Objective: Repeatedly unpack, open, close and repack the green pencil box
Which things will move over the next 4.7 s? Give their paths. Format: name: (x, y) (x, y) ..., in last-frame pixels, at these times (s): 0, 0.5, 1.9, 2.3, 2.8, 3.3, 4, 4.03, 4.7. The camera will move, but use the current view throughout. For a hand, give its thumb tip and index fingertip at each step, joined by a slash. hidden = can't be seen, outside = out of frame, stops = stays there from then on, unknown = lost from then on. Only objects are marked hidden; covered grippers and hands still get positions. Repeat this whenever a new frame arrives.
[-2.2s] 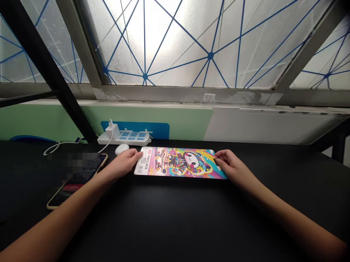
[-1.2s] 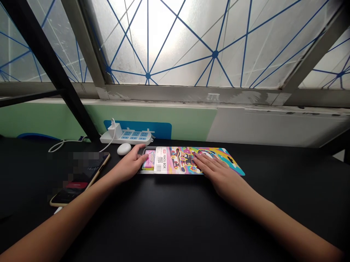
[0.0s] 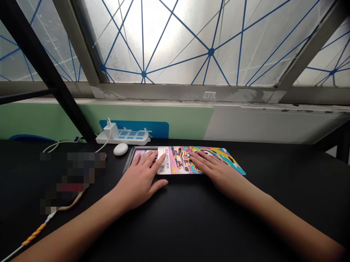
colorful printed backing card: (198, 160) (216, 161) (260, 167) (222, 206) (182, 189) (181, 188) (179, 190) stops
clear plastic blister tray: (137, 159) (154, 161) (166, 156) (173, 158) (171, 155) (175, 156) (176, 156) (176, 155) (175, 160)
green pencil box with cartoon lids: (144, 157) (159, 159) (162, 155) (171, 155) (176, 155) (176, 157) (176, 158) (176, 158) (168, 157)
left hand: (164, 177)/(165, 154) (154, 169)/(161, 155) (152, 166)/(156, 152) (147, 151)/(148, 140) (151, 160)/(154, 153) (147, 166)/(157, 154) (153, 165)/(156, 155) (153, 165)/(156, 155) (149, 157)/(148, 141)
right hand: (208, 170)/(190, 158) (233, 170)/(206, 157) (235, 165)/(212, 153) (190, 235)/(172, 216) (140, 212)/(142, 183) (146, 210)/(142, 186) (185, 154)/(187, 150) (185, 156)/(187, 151) (187, 165)/(190, 149)

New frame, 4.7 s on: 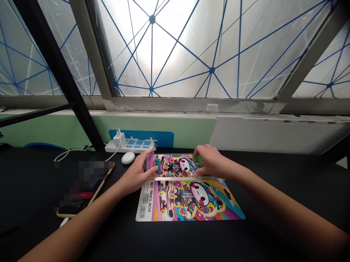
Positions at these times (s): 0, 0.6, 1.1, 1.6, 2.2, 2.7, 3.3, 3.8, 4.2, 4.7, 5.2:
green pencil box with cartoon lids: (175, 167) (186, 178) (182, 207) (192, 202) (198, 211) (197, 208) (189, 203) (193, 202) (189, 200) stops
left hand: (157, 166)/(155, 151) (160, 185)/(171, 176) (144, 225)/(144, 193) (158, 219)/(152, 178) (159, 231)/(153, 176) (155, 214)/(150, 173) (148, 189)/(157, 190) (157, 207)/(156, 187) (154, 222)/(153, 174) (155, 223)/(151, 169) (157, 223)/(153, 170)
right hand: (193, 174)/(195, 159) (220, 183)/(212, 173) (211, 225)/(204, 210) (223, 228)/(210, 193) (226, 177)/(229, 185) (230, 183)/(226, 193) (222, 205)/(213, 185) (219, 187)/(216, 184) (197, 197)/(195, 186) (186, 186)/(186, 187) (190, 180)/(190, 183)

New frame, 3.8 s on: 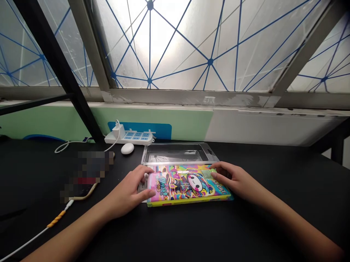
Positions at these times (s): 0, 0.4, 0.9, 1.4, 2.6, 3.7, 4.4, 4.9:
colorful printed backing card: (144, 191) (144, 191) (144, 191) (144, 191) (144, 191) (144, 191) (144, 191) (180, 184)
green pencil box with cartoon lids: (187, 186) (184, 184) (183, 183) (183, 182) (189, 184) (187, 181) (177, 152) (178, 154)
left hand: (154, 189)/(154, 173) (152, 203)/(151, 162) (153, 203)/(149, 158) (155, 204)/(151, 159) (153, 194)/(157, 171) (154, 196)/(153, 165) (159, 158)/(154, 143) (158, 163)/(161, 150)
right hand: (212, 173)/(210, 171) (191, 181)/(190, 172) (182, 172)/(182, 174) (185, 166)/(185, 169) (237, 226)/(205, 166) (223, 191)/(204, 160) (195, 160)/(192, 146) (194, 182)/(187, 182)

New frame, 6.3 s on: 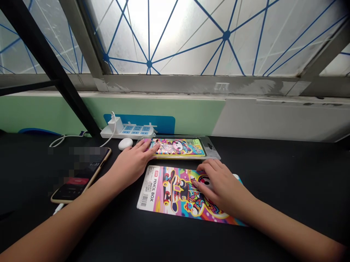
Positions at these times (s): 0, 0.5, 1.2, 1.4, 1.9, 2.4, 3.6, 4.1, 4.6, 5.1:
colorful printed backing card: (194, 194) (205, 217) (243, 172) (244, 171) (248, 176) (260, 178) (258, 176) (268, 179) (266, 185) (265, 187)
clear plastic blister tray: (180, 147) (181, 149) (178, 160) (177, 161) (178, 165) (180, 167) (181, 166) (183, 168) (185, 171) (196, 177)
green pencil box with cartoon lids: (176, 147) (176, 148) (173, 160) (172, 160) (173, 164) (173, 165) (174, 164) (175, 165) (177, 169) (184, 175)
left hand: (151, 155)/(159, 144) (144, 155)/(158, 145) (165, 171)/(166, 148) (166, 173)/(168, 151) (158, 171)/(167, 155) (158, 174)/(167, 157) (164, 181)/(169, 156) (164, 181)/(170, 157) (172, 186)/(175, 161) (167, 165)/(170, 150)
right hand: (194, 181)/(196, 173) (199, 177)/(210, 179) (220, 152)/(222, 157) (220, 151)/(223, 157) (223, 154)/(232, 162) (230, 155)/(248, 162) (228, 154)/(234, 159) (221, 159)/(230, 160) (212, 161)/(221, 164) (216, 163)/(227, 166)

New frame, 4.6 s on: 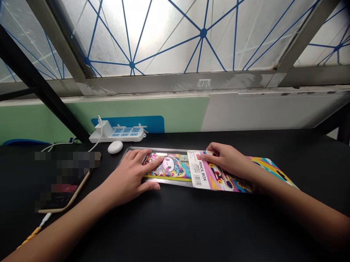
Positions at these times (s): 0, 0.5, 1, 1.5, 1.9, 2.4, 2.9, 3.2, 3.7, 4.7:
colorful printed backing card: (238, 173) (241, 174) (240, 172) (209, 169) (180, 164) (173, 165) (178, 163) (177, 165) (177, 165) (174, 169)
clear plastic blister tray: (168, 167) (175, 171) (172, 169) (144, 169) hidden hidden hidden hidden hidden (175, 157)
green pencil box with cartoon lids: (165, 167) (170, 171) (167, 170) (144, 169) hidden hidden hidden hidden hidden (171, 158)
left hand: (160, 184)/(164, 159) (151, 163)/(157, 149) (118, 144)/(138, 137) (113, 142)/(135, 137) (109, 141)/(131, 136) (108, 138)/(130, 135) (137, 147)/(135, 138) (138, 149)/(135, 137) (140, 146)/(138, 142) (147, 162)/(150, 150)
right hand: (198, 156)/(208, 158) (202, 158)/(214, 160) (204, 156)/(206, 149) (171, 155)/(175, 144) (137, 157)/(145, 147) (224, 129)/(215, 134) (212, 136)/(205, 139) (200, 150)/(203, 141) (200, 153)/(204, 151) (207, 170)/(208, 160)

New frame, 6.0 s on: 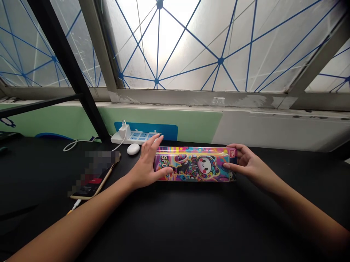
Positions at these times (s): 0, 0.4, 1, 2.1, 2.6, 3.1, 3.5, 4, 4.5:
colorful printed backing card: (195, 164) (189, 155) (195, 170) (195, 171) (196, 170) (191, 171) (193, 171) (200, 173) (220, 175)
clear plastic blister tray: (194, 164) (189, 162) hidden hidden hidden hidden hidden (149, 169) (158, 168)
green pencil box with cartoon lids: (191, 165) (189, 162) hidden hidden hidden hidden hidden hidden (162, 168)
left hand: (170, 169)/(164, 136) (164, 156)/(164, 154) (176, 185)/(177, 185) (155, 169)/(150, 174) (154, 167)/(149, 171) (150, 164)/(146, 168) (150, 163)/(146, 167) (158, 157)/(149, 166) (156, 157)/(149, 165)
right hand: (225, 162)/(227, 149) (219, 169)/(220, 160) (212, 187)/(203, 175) (206, 194)/(197, 173) (171, 200)/(167, 174) (157, 199)/(153, 171) (160, 206)/(155, 171) (167, 205)/(162, 171) (188, 206)/(179, 173)

